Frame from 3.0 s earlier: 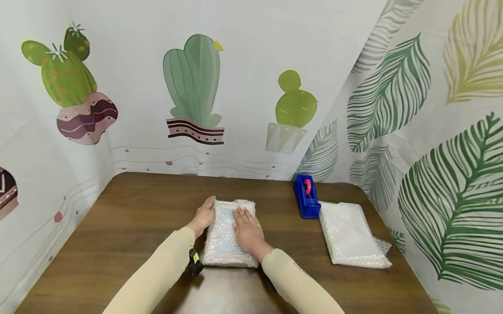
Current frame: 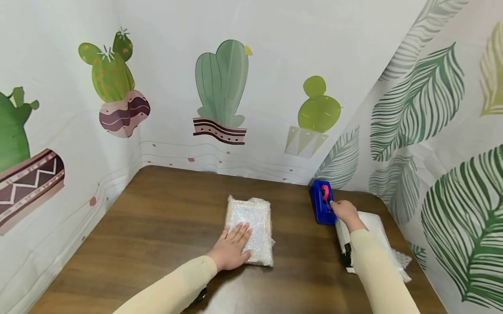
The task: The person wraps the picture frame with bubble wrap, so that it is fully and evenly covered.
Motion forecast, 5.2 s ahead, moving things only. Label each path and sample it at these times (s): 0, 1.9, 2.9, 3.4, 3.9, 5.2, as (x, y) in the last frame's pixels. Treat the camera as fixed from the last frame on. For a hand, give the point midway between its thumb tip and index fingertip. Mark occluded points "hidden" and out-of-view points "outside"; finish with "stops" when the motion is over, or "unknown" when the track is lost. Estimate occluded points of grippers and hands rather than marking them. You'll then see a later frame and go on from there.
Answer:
strip of clear tape: (329, 200) hidden (334, 222) (333, 226) (332, 229) (333, 216)

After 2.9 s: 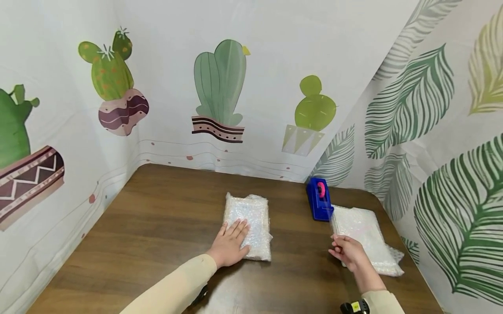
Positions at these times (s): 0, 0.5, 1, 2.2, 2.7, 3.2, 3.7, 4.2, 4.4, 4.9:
strip of clear tape: (330, 218) (329, 223) (328, 226) (329, 212) (326, 211) (325, 215) (322, 217) (312, 211) (281, 212) (236, 224)
right hand: (332, 238) (330, 242) (327, 243) (331, 214) (326, 211) (325, 215) (322, 218) (308, 210) (281, 210) (236, 222)

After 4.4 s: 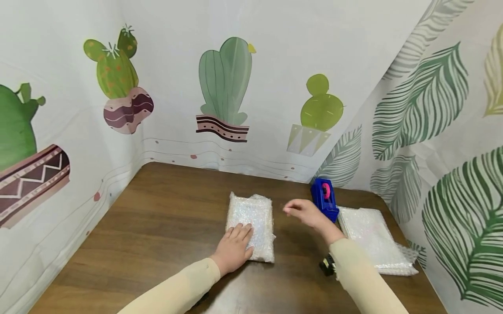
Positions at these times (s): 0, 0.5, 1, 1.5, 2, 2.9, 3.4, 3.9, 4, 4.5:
strip of clear tape: (285, 214) (239, 225) (240, 222) (244, 222) (257, 218) (258, 218) (258, 217) stops
left hand: (253, 239) (254, 241) (255, 241) (255, 241) (256, 242) (256, 241) (256, 241) (255, 242) (255, 241) (236, 233)
right hand: (285, 212) (240, 223) (242, 222) (249, 221) (263, 216) (265, 217) (265, 214) (260, 233) (261, 239) (266, 238)

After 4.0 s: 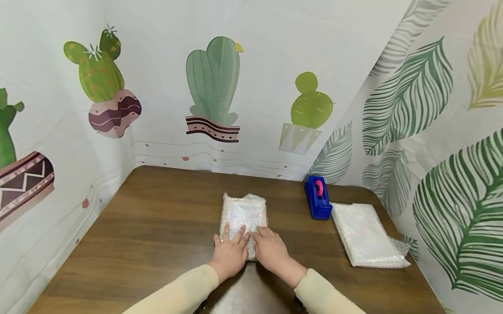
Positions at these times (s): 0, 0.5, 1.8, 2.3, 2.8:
bubble-wrapped picture frame: (244, 227) (244, 227) (261, 210) (313, 191) (362, 199)
left hand: (249, 242) (230, 235) (242, 225) (288, 200) (340, 219)
right hand: (255, 239) (260, 238) (283, 219) unknown

